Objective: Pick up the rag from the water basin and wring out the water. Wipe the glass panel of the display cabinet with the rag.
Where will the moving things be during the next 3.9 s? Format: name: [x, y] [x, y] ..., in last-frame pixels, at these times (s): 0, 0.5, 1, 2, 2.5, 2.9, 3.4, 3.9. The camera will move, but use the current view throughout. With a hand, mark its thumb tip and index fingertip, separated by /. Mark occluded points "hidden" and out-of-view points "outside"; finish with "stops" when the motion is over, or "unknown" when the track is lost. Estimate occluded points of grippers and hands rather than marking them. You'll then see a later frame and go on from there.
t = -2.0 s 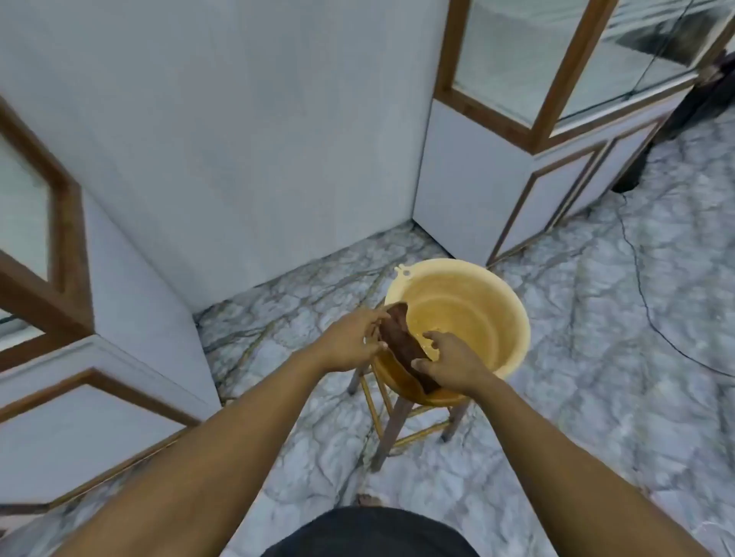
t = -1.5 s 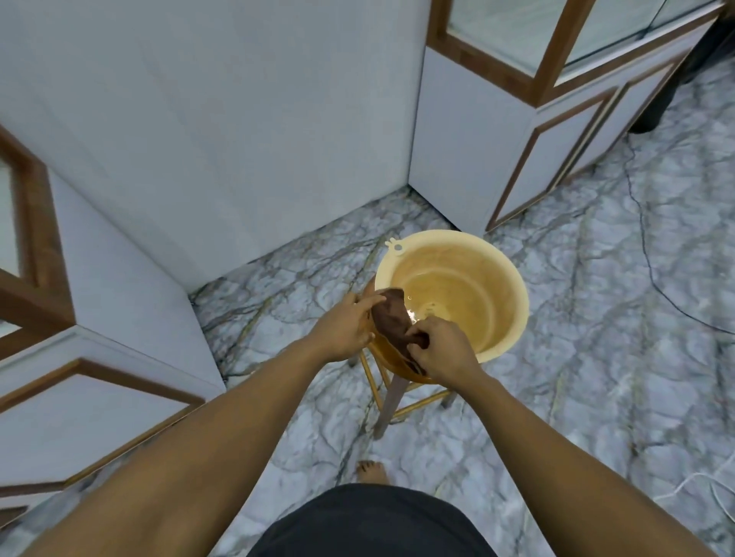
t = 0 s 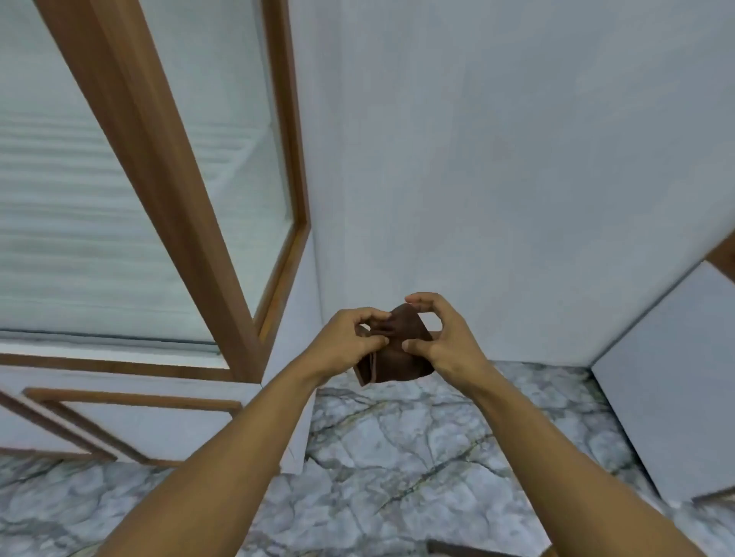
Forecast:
dark brown rag: [395, 346] [353, 237] [317, 101] outside outside outside outside outside
left hand: [385, 339]/[395, 320] [339, 229]/[357, 214] [299, 97]/[306, 88] outside outside outside outside [157, 31]/outside
right hand: [404, 345]/[405, 302] [354, 239]/[353, 227] [319, 95]/[318, 71] outside outside outside outside [173, 2]/outside

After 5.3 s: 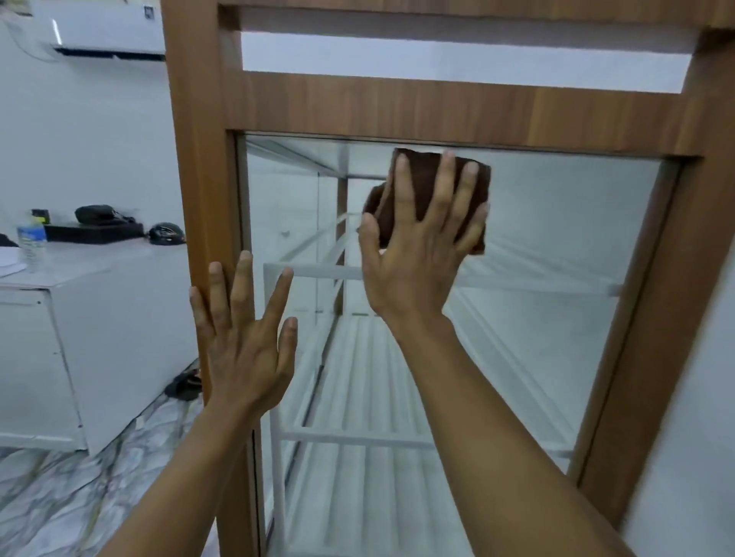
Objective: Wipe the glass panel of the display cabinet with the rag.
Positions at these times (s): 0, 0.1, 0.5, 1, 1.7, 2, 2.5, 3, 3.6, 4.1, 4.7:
dark brown rag: [430, 202] [343, 207] [346, 216] [301, 263] [374, 426] [356, 540] outside outside [495, 525] [465, 459] [457, 196]
left hand: [288, 311]/[282, 264] [279, 297]/[270, 249] [269, 303]/[256, 255] [250, 325]/[238, 278] [226, 515]/[234, 449] outside/[239, 535] outside/[278, 541] outside/[325, 528] [346, 548]/[346, 506] [389, 457]/[386, 411] [319, 221]/[318, 158]
right hand: [371, 211]/[409, 157] [293, 238]/[298, 174] [294, 241]/[305, 180] [256, 292]/[259, 237] [326, 428]/[350, 393] [319, 541]/[334, 513] outside/[391, 551] outside/[368, 548] [459, 514]/[487, 483] [425, 461]/[440, 425] [402, 203]/[427, 152]

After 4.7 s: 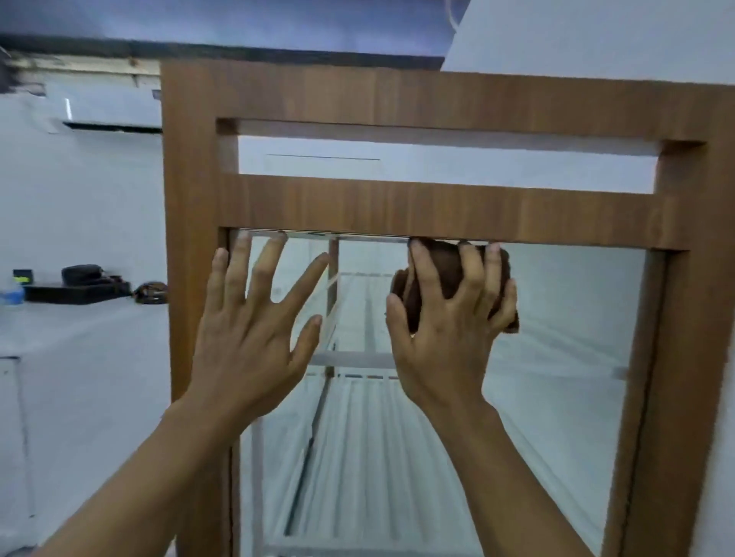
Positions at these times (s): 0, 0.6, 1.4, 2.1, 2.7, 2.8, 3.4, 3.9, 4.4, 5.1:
dark brown rag: [455, 285] [194, 291] [171, 278] [240, 272] [250, 278] [279, 266] [260, 358] [249, 342] [248, 351] [241, 449]
left hand: [314, 311]/[314, 249] [169, 314]/[183, 259] [192, 294]/[221, 243] [271, 275]/[283, 248] [286, 283]/[295, 257] [284, 281]/[294, 255] [290, 307]/[301, 281] [288, 325]/[301, 299] [282, 323]/[299, 297] [274, 390]/[289, 362]
right hand: [400, 291]/[422, 242] [167, 302]/[178, 249] [180, 293]/[173, 237] [262, 271]/[262, 242] [269, 263]/[272, 247] [288, 268]/[296, 248] [281, 349]/[281, 329] [276, 326]/[274, 311] [273, 328]/[265, 321] [269, 428]/[270, 419]

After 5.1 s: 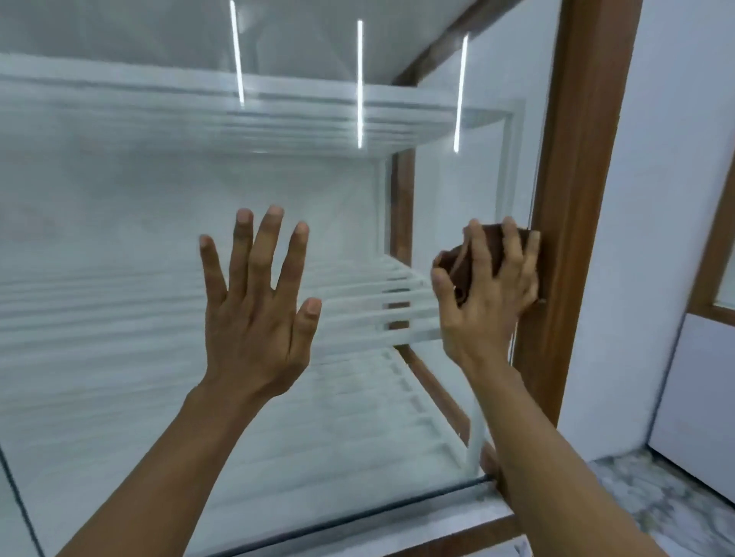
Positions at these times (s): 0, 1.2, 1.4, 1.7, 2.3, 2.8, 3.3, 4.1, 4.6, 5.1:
dark brown rag: [488, 264] [467, 476] [452, 475] [463, 390] [489, 223] outside outside outside [203, 59] [229, 134]
left hand: [315, 283]/[299, 217] [320, 486]/[307, 428] [321, 487]/[310, 429] [333, 453]/[321, 395] [356, 262]/[343, 193] outside outside outside outside outside
right hand: [429, 266]/[460, 223] [424, 466]/[456, 425] [406, 485]/[422, 437] [413, 395]/[436, 343] [437, 231]/[475, 173] outside outside outside [131, 58]/outside [152, 121]/[203, 74]

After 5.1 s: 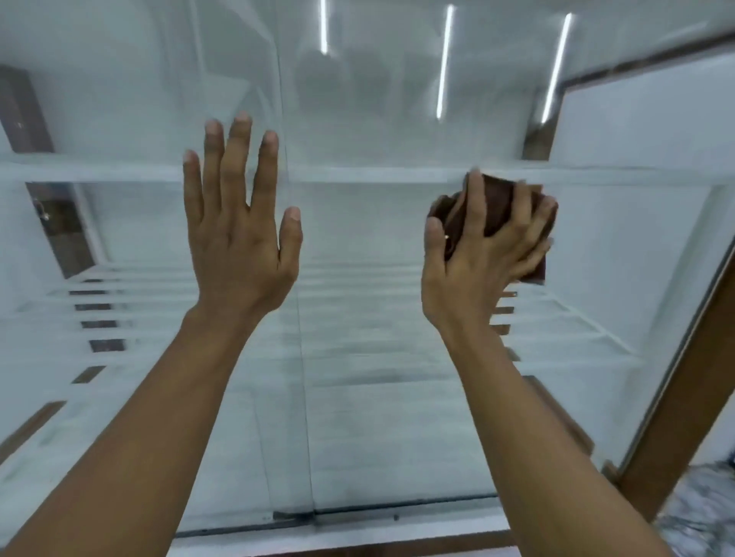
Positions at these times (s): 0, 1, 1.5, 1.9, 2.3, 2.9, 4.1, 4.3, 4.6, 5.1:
dark brown rag: [490, 227] [421, 486] [532, 444] [537, 420] [532, 207] [315, 42] [121, 71] [87, 131] [109, 135] [102, 257]
left hand: [289, 201]/[261, 135] [305, 495]/[292, 454] [348, 473]/[341, 433] [352, 466]/[344, 426] [382, 289]/[375, 233] [169, 132]/[161, 47] outside outside outside outside
right hand: [433, 215]/[469, 175] [383, 484]/[400, 452] [502, 430]/[533, 395] [499, 410]/[525, 374] [469, 212]/[495, 160] [251, 24]/outside [29, 54]/outside [11, 156]/[36, 82] [30, 148]/[66, 75] [30, 279]/[46, 215]

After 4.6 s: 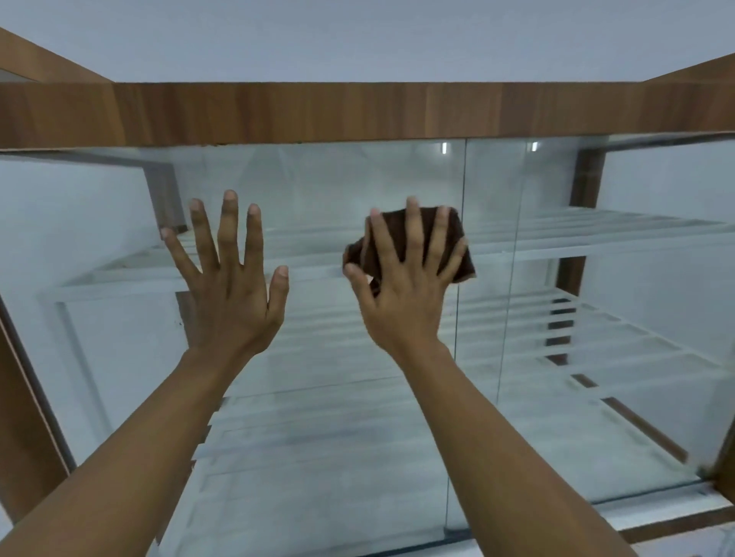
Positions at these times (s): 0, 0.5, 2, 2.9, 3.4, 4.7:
dark brown rag: [410, 247] [377, 328] [378, 467] [68, 231] [90, 306] [224, 551]
left hand: [281, 259]/[253, 204] [295, 309]/[281, 259] [311, 495]/[314, 457] outside outside outside/[125, 536]
right hand: [351, 258]/[380, 210] [322, 348]/[338, 301] [339, 480]/[335, 451] [12, 262]/[2, 217] [42, 327]/[44, 285] outside/[193, 536]

